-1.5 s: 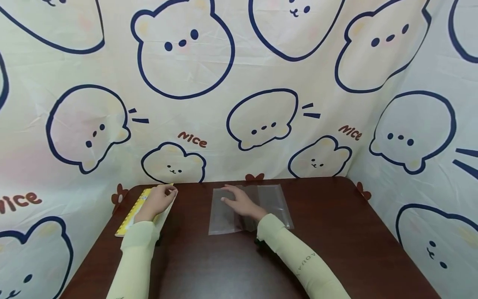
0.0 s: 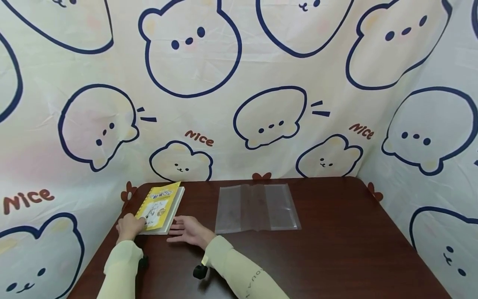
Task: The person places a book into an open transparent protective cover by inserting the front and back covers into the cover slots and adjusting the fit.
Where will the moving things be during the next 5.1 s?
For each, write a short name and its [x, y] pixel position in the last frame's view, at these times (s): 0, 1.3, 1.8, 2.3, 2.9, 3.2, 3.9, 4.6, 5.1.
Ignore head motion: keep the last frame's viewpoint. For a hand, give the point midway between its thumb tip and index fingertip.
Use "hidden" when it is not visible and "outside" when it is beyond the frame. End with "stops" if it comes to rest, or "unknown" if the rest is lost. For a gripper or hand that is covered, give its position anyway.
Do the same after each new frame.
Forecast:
yellow paperback book: [158, 209] [156, 215] [159, 214] [161, 213] [168, 206] [173, 203] [182, 198] [191, 197] [199, 195]
left hand: [135, 221] [246, 177] unknown
right hand: [170, 218] [164, 225] [169, 223] [170, 224] [178, 217] [183, 213] [192, 205] [202, 203] [209, 202]

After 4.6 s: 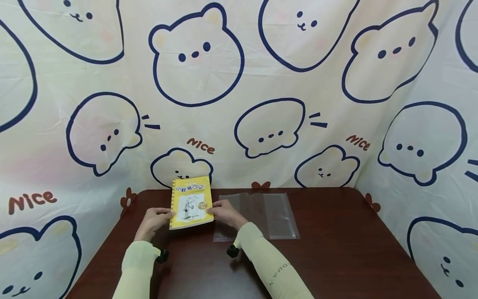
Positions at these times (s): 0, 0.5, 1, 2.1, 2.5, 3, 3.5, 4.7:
yellow paperback book: [191, 203] [199, 201] [207, 200] [223, 199] [229, 199] [236, 200] [244, 201] [262, 204]
left hand: [168, 212] [175, 210] [183, 209] [200, 207] [206, 208] [213, 209] [221, 210] [239, 213]
right hand: [201, 209] [209, 208] [217, 209] [234, 208] [241, 209] [247, 210] [255, 211] [273, 213]

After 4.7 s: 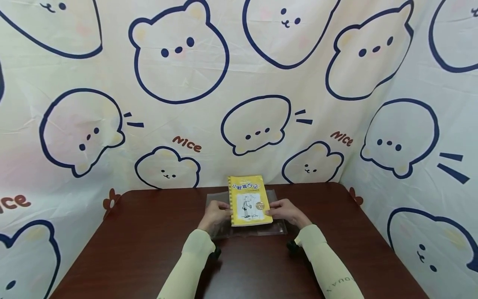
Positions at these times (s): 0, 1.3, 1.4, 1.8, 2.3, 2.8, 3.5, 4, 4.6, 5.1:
yellow paperback book: [249, 201] [260, 207] [260, 208] stops
left hand: [227, 211] [238, 216] [237, 216] [238, 217] [238, 217] [240, 217] [240, 218] [242, 211] [225, 215] [224, 221]
right hand: [261, 210] [272, 215] [271, 215] [271, 216] [272, 217] [276, 217] [279, 222] [277, 208] [270, 196] [261, 190]

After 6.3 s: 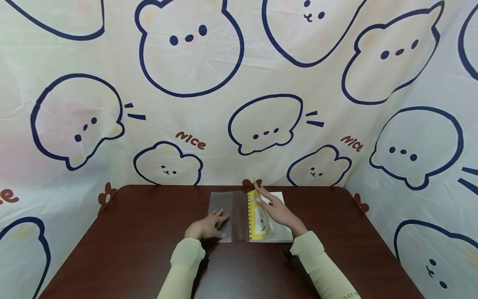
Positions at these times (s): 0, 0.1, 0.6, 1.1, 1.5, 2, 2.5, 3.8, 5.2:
yellow paperback book: [268, 216] [268, 216] [263, 216] [260, 216] [259, 216] [259, 216] [259, 216] stops
right hand: [251, 192] [249, 192] [232, 199] [227, 209] [229, 211] [230, 214] [229, 213] [230, 213] [225, 212]

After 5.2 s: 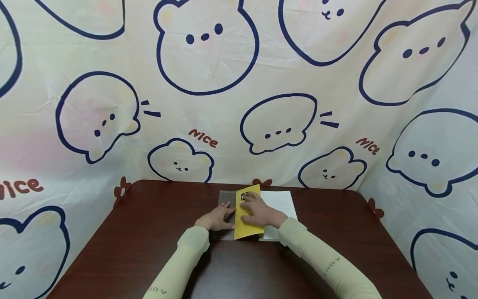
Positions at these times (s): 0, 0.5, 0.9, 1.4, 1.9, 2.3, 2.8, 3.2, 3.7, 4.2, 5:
right hand: [235, 211] [250, 205] [252, 207] [250, 206] [249, 206] [248, 207] [247, 208] [244, 209] [243, 210] [243, 212] [248, 214]

